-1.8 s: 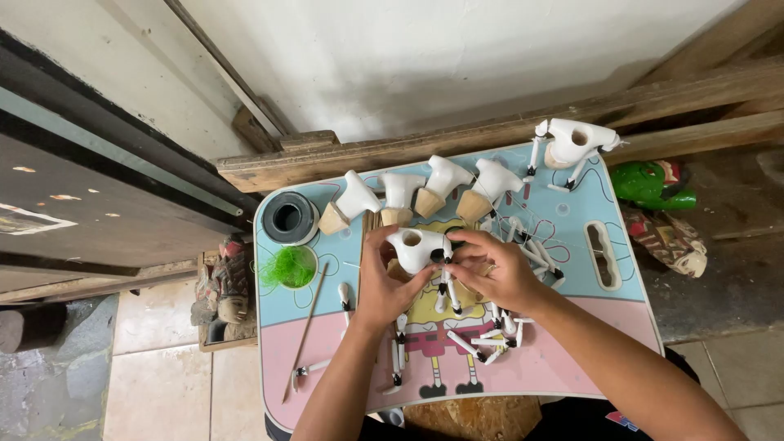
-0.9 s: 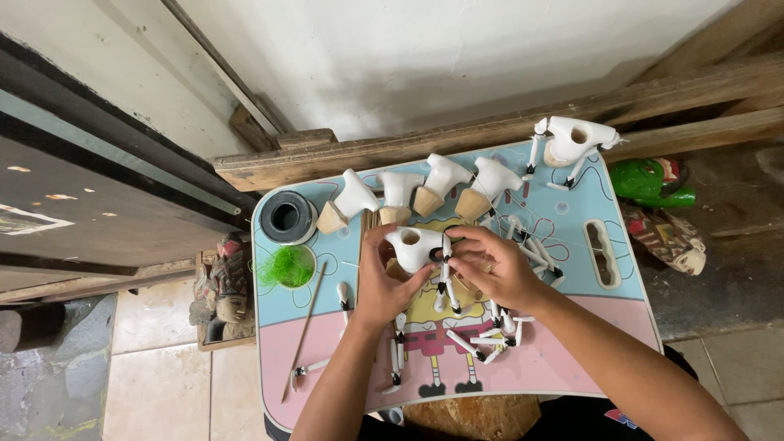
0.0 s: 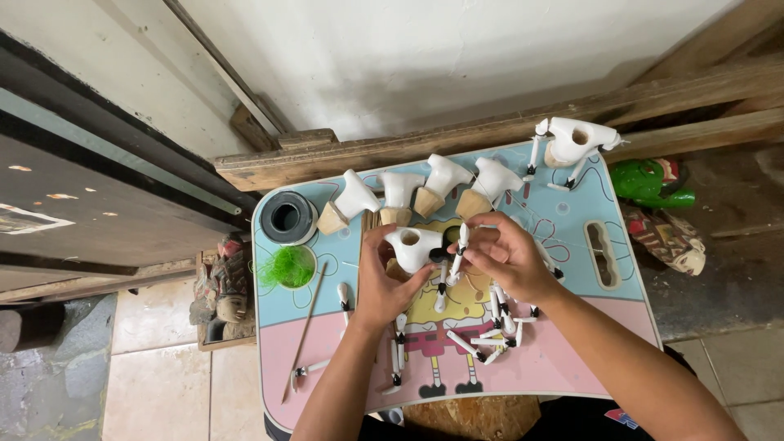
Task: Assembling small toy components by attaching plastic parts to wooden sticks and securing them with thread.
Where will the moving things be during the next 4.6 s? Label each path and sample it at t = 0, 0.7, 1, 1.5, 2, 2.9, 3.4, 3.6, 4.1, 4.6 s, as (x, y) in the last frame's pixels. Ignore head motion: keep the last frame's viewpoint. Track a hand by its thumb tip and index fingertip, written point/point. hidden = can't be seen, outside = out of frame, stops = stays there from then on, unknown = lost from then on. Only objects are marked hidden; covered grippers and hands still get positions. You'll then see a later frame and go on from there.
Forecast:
white wooden puppet torso: (413, 250) (404, 251) (403, 249) (426, 244) (433, 246) (436, 253) (430, 247) (430, 247) (446, 250) (449, 249)
white jointed puppet arm: (458, 255) (463, 256) (465, 266) (452, 276) (448, 267) (445, 275) (436, 275) (433, 276) (430, 278) (420, 255)
left hand: (432, 269)/(390, 227) (428, 266)/(387, 231) (425, 260)/(398, 232) (428, 266)/(423, 228) (446, 289)/(442, 243) (445, 281)/(448, 254) (441, 272)/(445, 248) (440, 270)/(444, 252) (432, 270)/(433, 253) (422, 258)/(415, 228)
right hand: (466, 260)/(459, 227) (469, 263)/(461, 226) (467, 271)/(457, 251) (453, 282)/(449, 260) (446, 266)/(454, 250) (446, 276)/(450, 255) (444, 275)/(439, 237) (442, 270)/(437, 238) (443, 268)/(446, 238) (453, 265)/(457, 227)

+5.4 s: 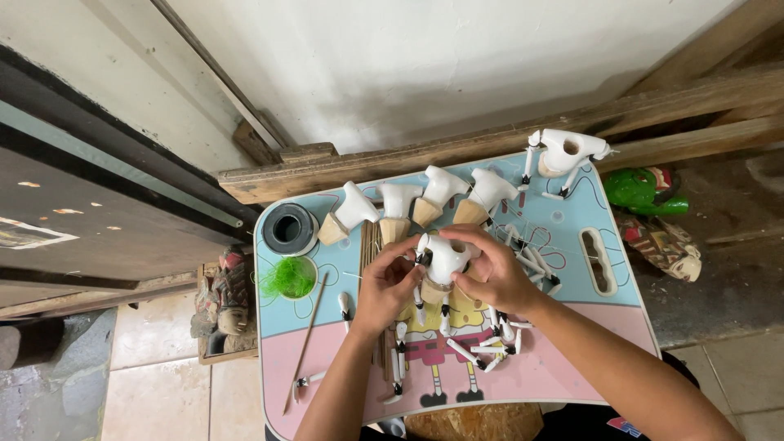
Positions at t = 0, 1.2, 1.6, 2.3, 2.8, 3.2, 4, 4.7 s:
white wooden puppet torso: (443, 263) (442, 285) (447, 291) (450, 299) (450, 299) (453, 296) stops
white jointed puppet arm: (419, 274) (413, 297) (414, 303) (414, 311) (414, 309) (421, 296) stops
left hand: (423, 271)/(420, 239) (426, 269)/(421, 258) (432, 272)/(430, 258) (438, 277)/(434, 260) (443, 281)/(433, 266) (380, 253)/(388, 243) (372, 250)/(369, 246) (396, 265)/(391, 259)
right hand: (454, 278)/(445, 236) (441, 278)/(436, 257) (441, 275)/(438, 259) (436, 275)/(435, 262) (437, 276)/(436, 262) (438, 274)/(439, 258) stops

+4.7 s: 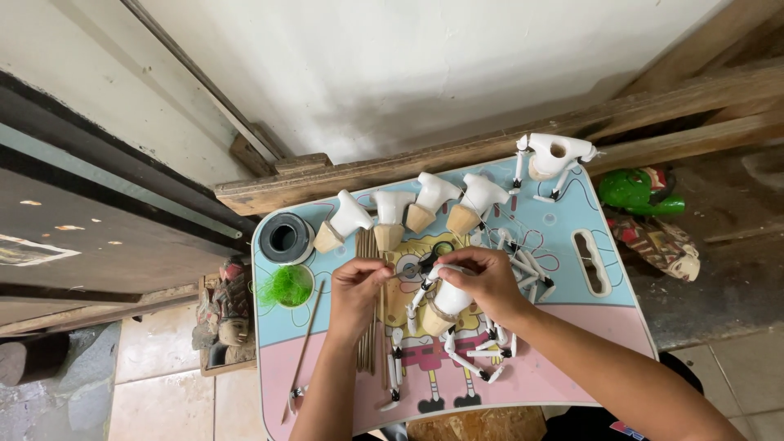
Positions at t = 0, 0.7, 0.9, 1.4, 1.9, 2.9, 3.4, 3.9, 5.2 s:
white wooden puppet torso: (450, 300) (449, 312) (450, 318) (449, 319) (449, 316) (450, 309) (448, 314) (447, 307) (445, 292)
white jointed puppet arm: (418, 298) (421, 306) (421, 312) (421, 313) (421, 311) (420, 304) (418, 307) (419, 303) (412, 319)
left hand: (391, 271)/(386, 265) (395, 267)/(386, 254) (407, 273)/(396, 262) (414, 280)/(404, 269) (416, 279)/(407, 268) (408, 270)/(386, 241) (424, 281)/(423, 270) (415, 272)/(419, 264) (420, 274)/(419, 275)
right hand: (436, 275)/(435, 262) (432, 291)/(430, 273) (432, 295)/(431, 279) (433, 297)/(429, 273) (434, 296)/(428, 271) (436, 285)/(433, 266) (431, 291)/(430, 274) (434, 287)/(433, 268) (436, 263)/(434, 252)

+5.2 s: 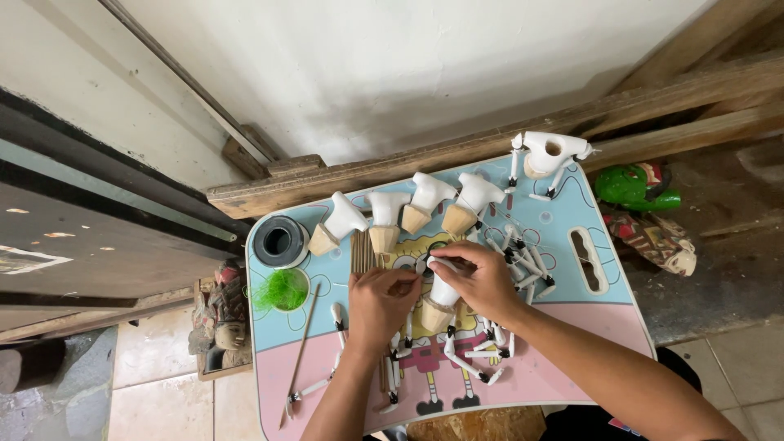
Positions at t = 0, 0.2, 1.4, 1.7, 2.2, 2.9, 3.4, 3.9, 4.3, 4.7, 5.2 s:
right hand: (432, 265)/(430, 254) (435, 265)/(431, 253) (431, 283)/(431, 268) (432, 272)/(424, 256) (431, 277)/(428, 259) (429, 279)/(426, 264) stops

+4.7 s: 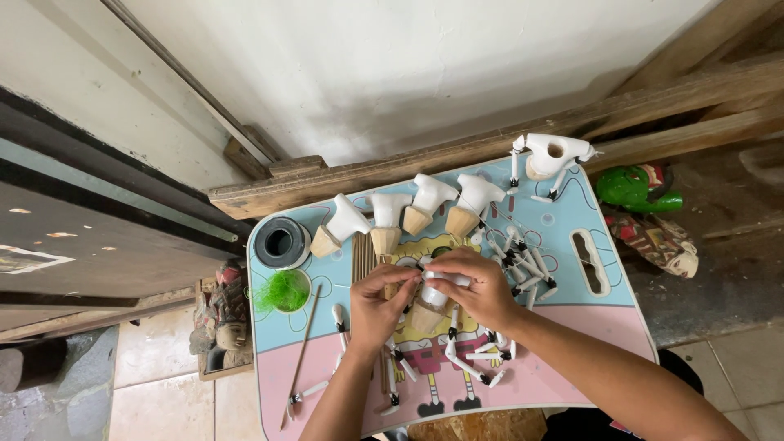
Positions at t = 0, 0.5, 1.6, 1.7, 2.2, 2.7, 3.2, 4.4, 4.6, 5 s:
left hand: (420, 279)/(418, 272) (419, 277)/(417, 270) (419, 279)/(419, 279) (420, 279)/(419, 278) (420, 279)/(419, 278) (417, 276)/(420, 276) (420, 280)/(419, 275) (417, 280)/(423, 279) (419, 283)/(418, 271) (431, 293)/(431, 268)

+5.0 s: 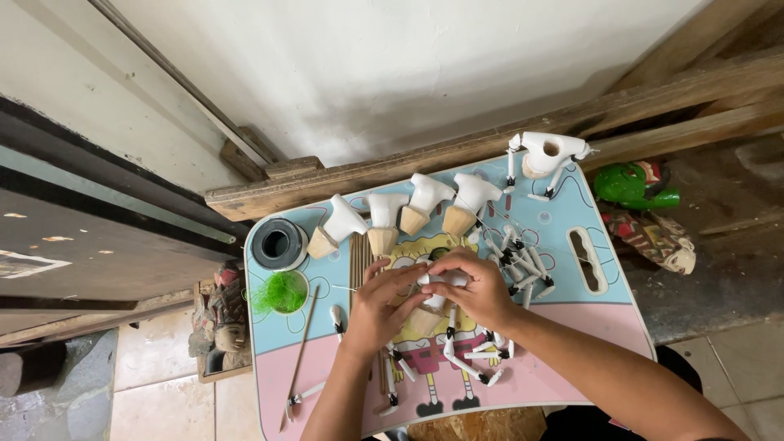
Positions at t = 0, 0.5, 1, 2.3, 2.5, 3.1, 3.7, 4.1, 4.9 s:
white wooden puppet torso: (431, 303) (431, 302) (430, 299) (430, 300) (430, 300) (432, 294) (432, 287) stops
white jointed puppet arm: (402, 318) (402, 318) (401, 321) (400, 322) (400, 322) (400, 321) (399, 295) stops
left hand: (428, 294)/(427, 269) (427, 289)/(427, 273) (424, 285)/(422, 271) (427, 288)/(424, 274) (424, 287)/(422, 274) (424, 285)/(420, 271) (402, 272)/(394, 256) (399, 272)/(393, 258) (404, 279)/(399, 265)
right hand: (424, 288)/(428, 271) (427, 288)/(429, 273) (430, 283)/(430, 274) (433, 277)/(433, 280) (434, 279)/(433, 281) (435, 279)/(436, 259) (419, 306)/(428, 261) stops

